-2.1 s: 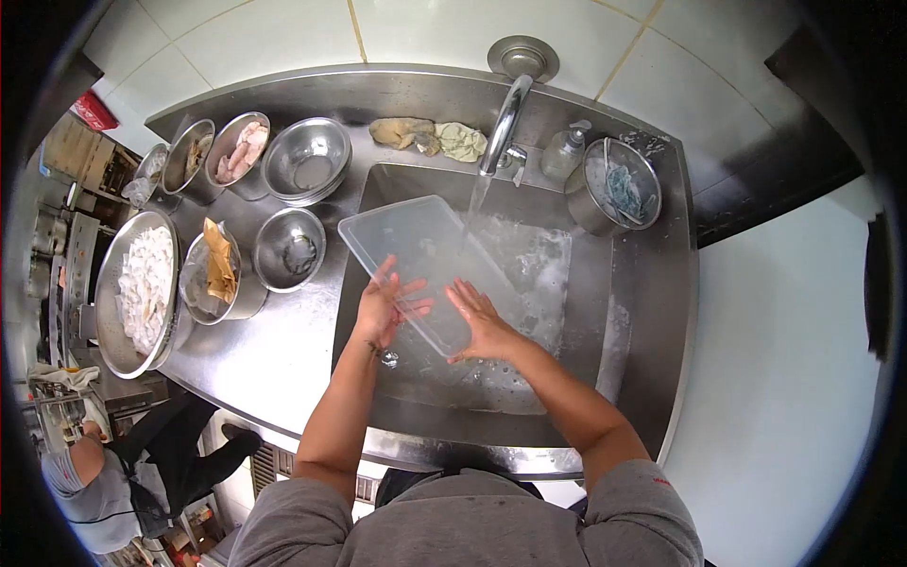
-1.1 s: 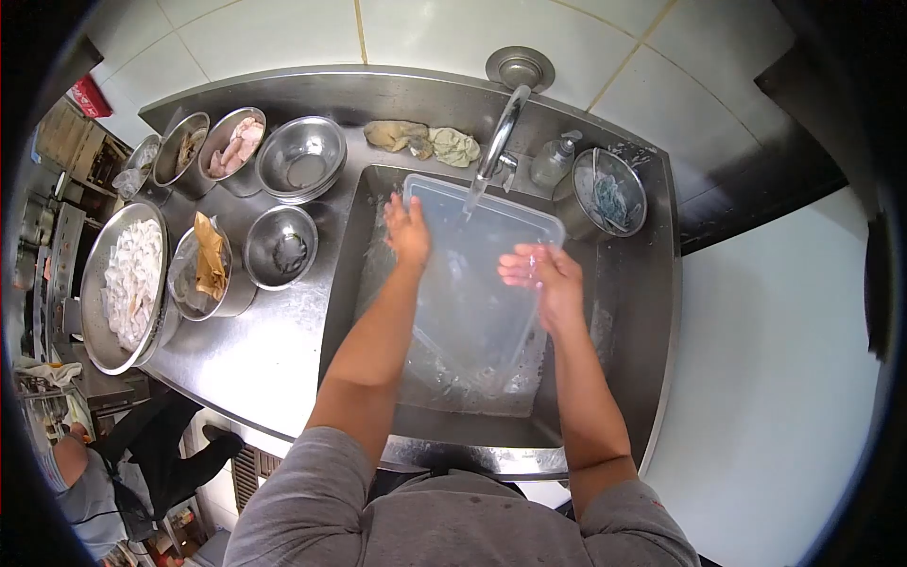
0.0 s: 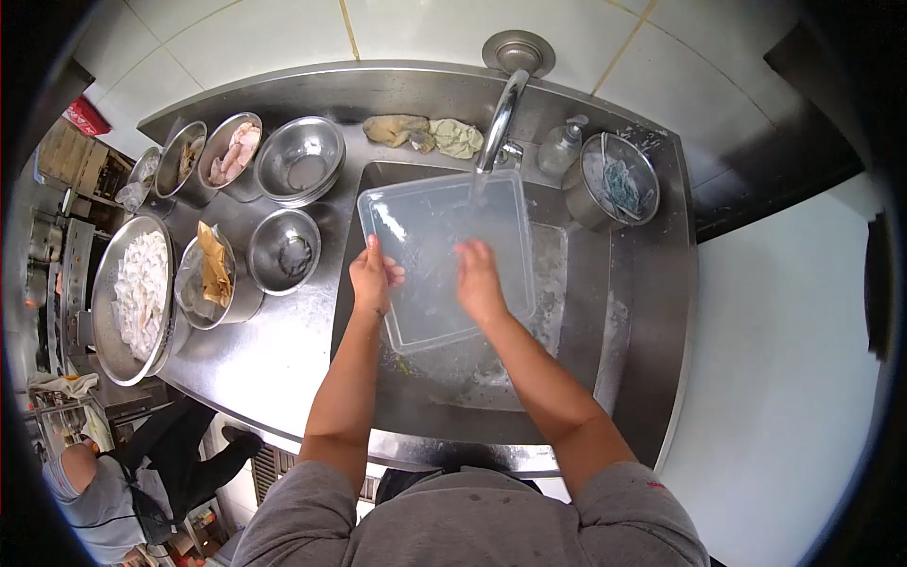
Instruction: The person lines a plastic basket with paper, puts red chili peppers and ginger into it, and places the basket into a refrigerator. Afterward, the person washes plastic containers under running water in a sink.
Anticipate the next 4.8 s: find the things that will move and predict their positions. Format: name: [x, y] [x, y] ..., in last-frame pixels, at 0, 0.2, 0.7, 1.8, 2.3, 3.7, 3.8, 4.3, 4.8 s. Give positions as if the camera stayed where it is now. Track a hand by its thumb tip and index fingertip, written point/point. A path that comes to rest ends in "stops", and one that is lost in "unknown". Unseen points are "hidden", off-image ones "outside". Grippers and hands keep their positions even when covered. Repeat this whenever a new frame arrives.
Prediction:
clear flat plastic lid: [446, 258] [460, 270] [472, 261] [393, 311] [249, 418] [280, 391] stops
clear rectangular plastic container: hidden hidden hidden [446, 331] [523, 319] [547, 322] [536, 310] [432, 281] [462, 292]
left hand: [371, 235]/[388, 261] [390, 232]/[400, 256] [497, 227]/[488, 220] [308, 378]/[304, 379] [184, 489]/[185, 482] unknown
right hand: [458, 271]/[455, 253] [450, 255]/[450, 246] [500, 215]/[509, 208] [483, 347]/[480, 344] [552, 327]/[556, 312] [606, 344]/[604, 332] [593, 334]/[587, 323] [498, 319]/[489, 315] [439, 277]/[460, 238]

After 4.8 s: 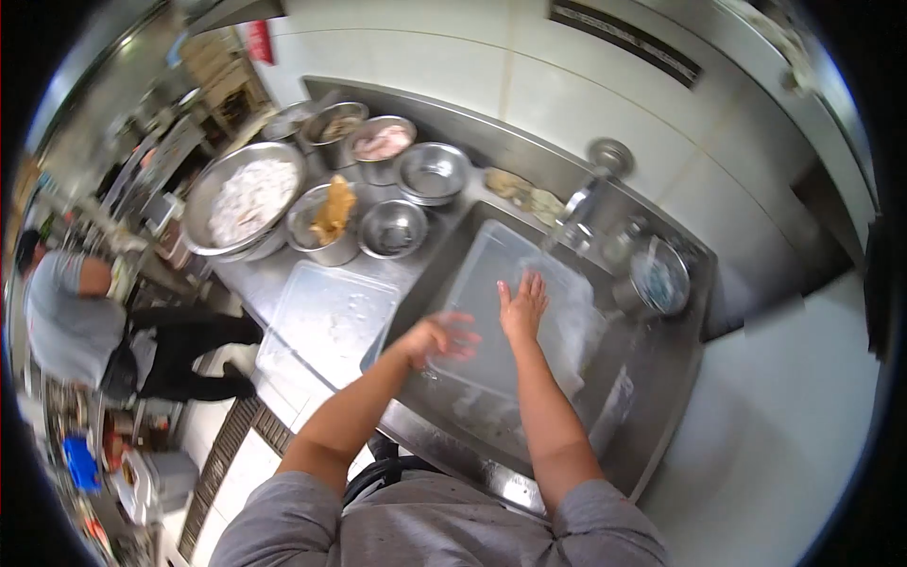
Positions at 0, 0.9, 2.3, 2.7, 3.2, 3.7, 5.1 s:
clear rectangular plastic container: [513, 312] [515, 308] [532, 312] [544, 297] [490, 323] [508, 361] [502, 365]
blue-green scrubbing cloth: [656, 281] [656, 281] [656, 281] [661, 277] [675, 249] [557, 299] [503, 316]
left hand: [442, 345]/[469, 320] [459, 334]/[467, 315] [581, 265]/[572, 218] [535, 246]/[515, 268] [431, 271]/[436, 302] [493, 311]/[491, 344] [468, 380]/[468, 325]
right hand: [501, 294]/[527, 273] [575, 305]/[579, 307] [601, 299]/[590, 324] [659, 281]/[659, 280] [672, 260]/[678, 262] [543, 308]/[560, 305] [489, 323]/[508, 309]

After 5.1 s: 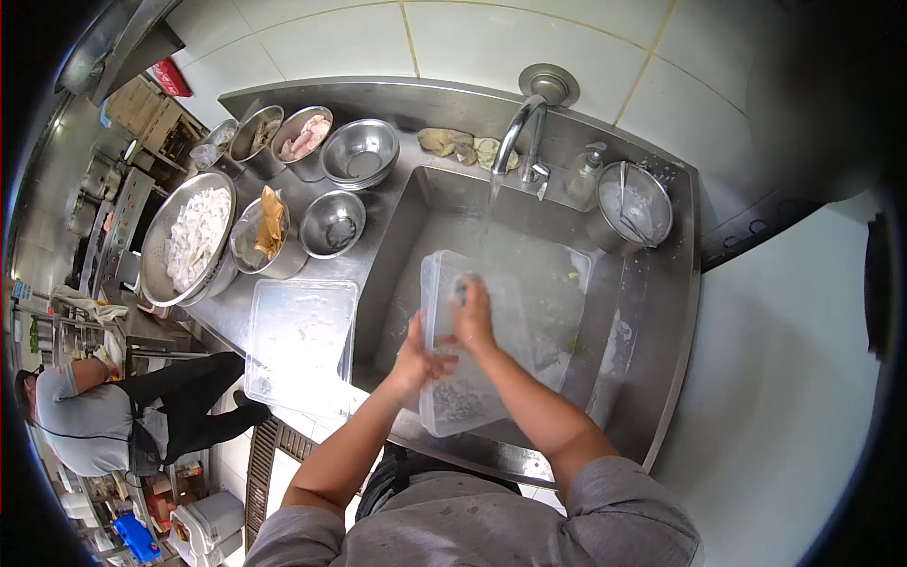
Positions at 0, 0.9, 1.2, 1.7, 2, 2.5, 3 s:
clear rectangular plastic container: [472, 344] [458, 308] [454, 321] [403, 289] [440, 289] [477, 248] [510, 276]
blue-green scrubbing cloth: [461, 291] [389, 320] [434, 276] [477, 305] [631, 196] stops
left hand: [436, 371]/[426, 309] [393, 354]/[384, 298] [403, 365]/[405, 304] [342, 324]/[334, 264] [382, 310]/[375, 263] [490, 242]/[468, 199] [525, 197]/[509, 180]
right hand: [454, 298]/[471, 278] [405, 345]/[396, 319] [427, 282]/[442, 262] [482, 335]/[500, 332] [589, 195]/[599, 175] [480, 188]/[473, 194] [523, 200]/[511, 204]

